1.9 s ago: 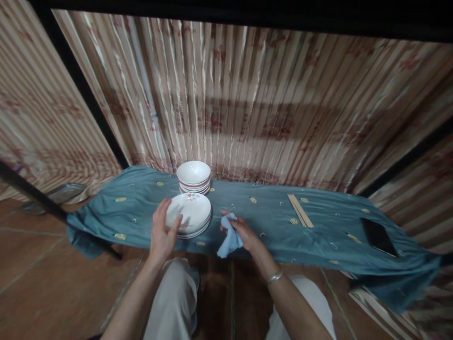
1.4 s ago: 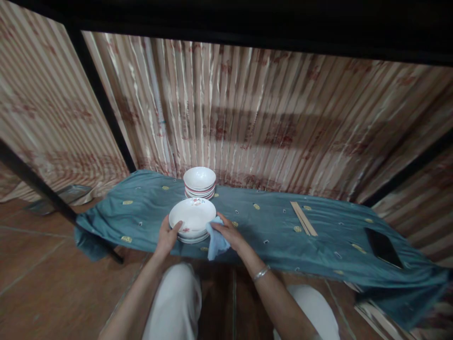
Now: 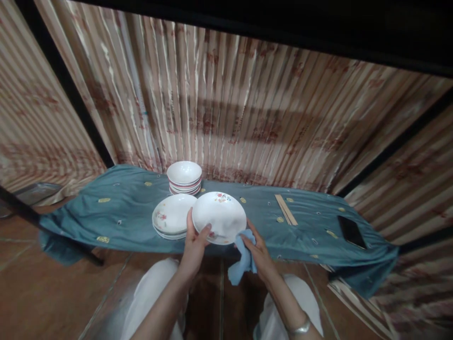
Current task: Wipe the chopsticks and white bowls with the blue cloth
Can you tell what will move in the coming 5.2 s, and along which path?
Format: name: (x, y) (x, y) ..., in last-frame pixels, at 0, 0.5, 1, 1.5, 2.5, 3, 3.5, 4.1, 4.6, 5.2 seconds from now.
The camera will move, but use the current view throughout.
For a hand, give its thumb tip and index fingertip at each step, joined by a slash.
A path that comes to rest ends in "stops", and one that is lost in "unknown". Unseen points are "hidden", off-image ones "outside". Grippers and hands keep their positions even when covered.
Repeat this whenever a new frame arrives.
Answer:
light blue cloth: (243, 258) (256, 236) (254, 237) (260, 220) (243, 208) (233, 204) (225, 208) (228, 218) (235, 224) (244, 225)
shallow white floral bowl: (219, 217) (238, 207) (237, 210) (233, 213) (238, 213) stops
left hand: (210, 223)/(191, 208) (232, 211)/(219, 198) (232, 218)/(218, 206) (228, 220)/(217, 207) (234, 222)/(222, 206) stops
right hand: (241, 235)/(244, 218) (254, 219)/(255, 209) (253, 220)/(254, 213) (264, 209)/(264, 207) (244, 213)/(244, 205) (234, 208)/(235, 200) (227, 213)/(223, 204) (230, 218)/(225, 222) (234, 224)/(233, 232) (249, 230)/(242, 232)

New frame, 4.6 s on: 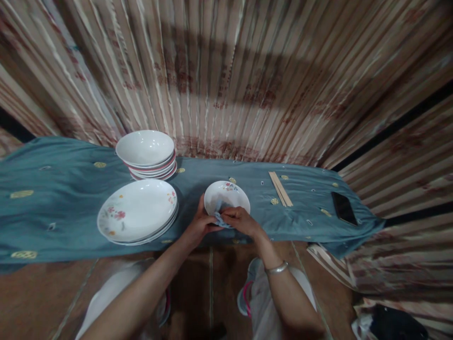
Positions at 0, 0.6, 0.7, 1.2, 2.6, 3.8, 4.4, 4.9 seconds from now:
light blue cloth: (222, 216) (233, 215) (235, 215) (243, 200) (216, 190) (222, 193) (212, 200) (220, 213)
right hand: (220, 218)/(220, 225) (239, 220)/(231, 223) (241, 219)/(232, 222) (243, 210)/(238, 206) (217, 206)/(211, 189) (222, 198)/(220, 186) (212, 204)/(204, 199) (219, 218)/(211, 221)

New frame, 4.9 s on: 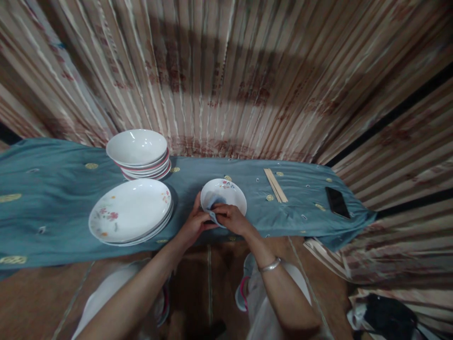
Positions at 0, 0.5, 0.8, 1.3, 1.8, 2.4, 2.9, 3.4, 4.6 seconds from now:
light blue cloth: (215, 211) (226, 215) (234, 213) (229, 200) (225, 194) (212, 197) (220, 212) (231, 212) (230, 186)
right hand: (214, 216)/(206, 219) (229, 217)/(224, 220) (234, 211)/(231, 214) (232, 203)/(228, 197) (225, 200)/(220, 192) (216, 210)/(206, 208) (226, 220)/(216, 223) (237, 216)/(233, 223) (229, 194)/(230, 180)

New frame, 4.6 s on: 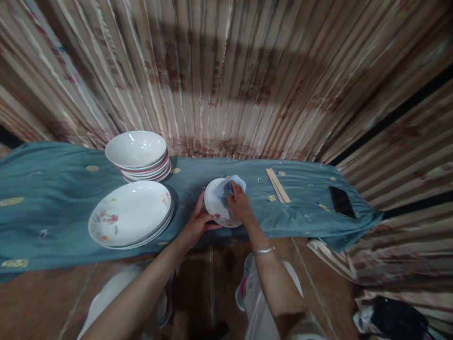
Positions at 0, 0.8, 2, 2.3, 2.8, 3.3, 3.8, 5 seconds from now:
light blue cloth: (231, 187) (212, 192) (219, 218) (225, 217) (243, 200) (237, 187) (215, 192) (252, 202)
right hand: (230, 195)/(230, 181) (211, 197)/(206, 185) (226, 225)/(216, 225) (236, 223)/(227, 225) (243, 210)/(236, 211) (234, 198)/(231, 187) (216, 201)/(211, 189) (255, 199)/(252, 194)

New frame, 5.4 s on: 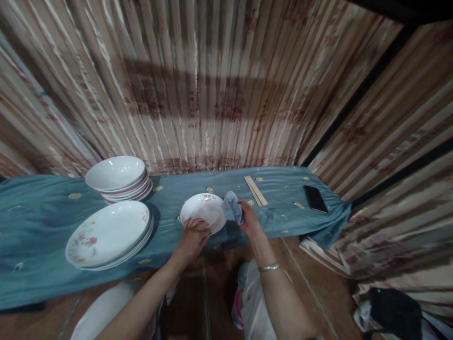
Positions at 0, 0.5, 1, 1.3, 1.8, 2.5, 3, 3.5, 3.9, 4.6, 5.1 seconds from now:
light blue cloth: (232, 207) (240, 200) (203, 192) (207, 187) (214, 198) (199, 192) (209, 192) (213, 196) (203, 190) (210, 202) (214, 204)
shallow white floral bowl: (203, 213) (205, 201) (212, 200) (203, 206) (199, 203) (204, 202) (201, 203) (202, 203) (203, 203) (196, 204) (199, 208)
left hand: (208, 237)/(214, 237) (202, 206)/(202, 206) (197, 206)/(197, 207) (194, 201)/(198, 203) (185, 199)/(189, 202) (188, 201)/(191, 201) (189, 199)/(192, 202) (190, 200)/(194, 202) (190, 199)/(194, 201) (180, 200)/(186, 200) (185, 202)/(190, 202)
right hand: (235, 204)/(233, 202) (244, 197)/(242, 190) (195, 212)/(193, 192) (205, 198)/(205, 181) (219, 192)/(219, 183) (194, 208)/(193, 190) (210, 196)/(210, 181) (216, 195)/(217, 180) (201, 202)/(201, 185) (214, 198)/(217, 189) (216, 203)/(218, 193)

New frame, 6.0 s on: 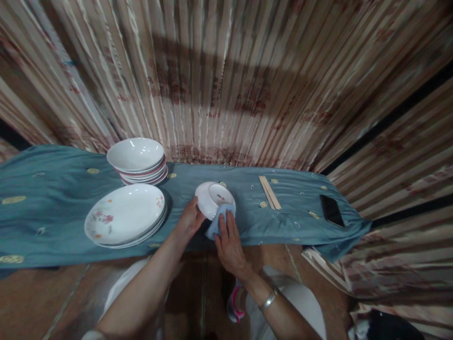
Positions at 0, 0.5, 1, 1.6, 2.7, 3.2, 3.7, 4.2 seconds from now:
light blue cloth: (220, 219) (208, 205) (211, 195) (227, 193) (229, 216) (216, 203) (211, 202) (209, 198)
left hand: (199, 197)/(204, 192) (206, 197)/(208, 197) (212, 201)/(217, 200) (215, 203)/(218, 207) (215, 204)/(216, 208) (213, 206)/(217, 210) (216, 208)/(218, 210) (223, 218)/(221, 217)
right hand: (218, 234)/(221, 215) (210, 220)/(204, 205) (214, 202)/(211, 188) (229, 186)/(223, 183) (230, 222)/(233, 205) (214, 214)/(217, 195) (211, 197)/(211, 187) (206, 203)/(203, 194)

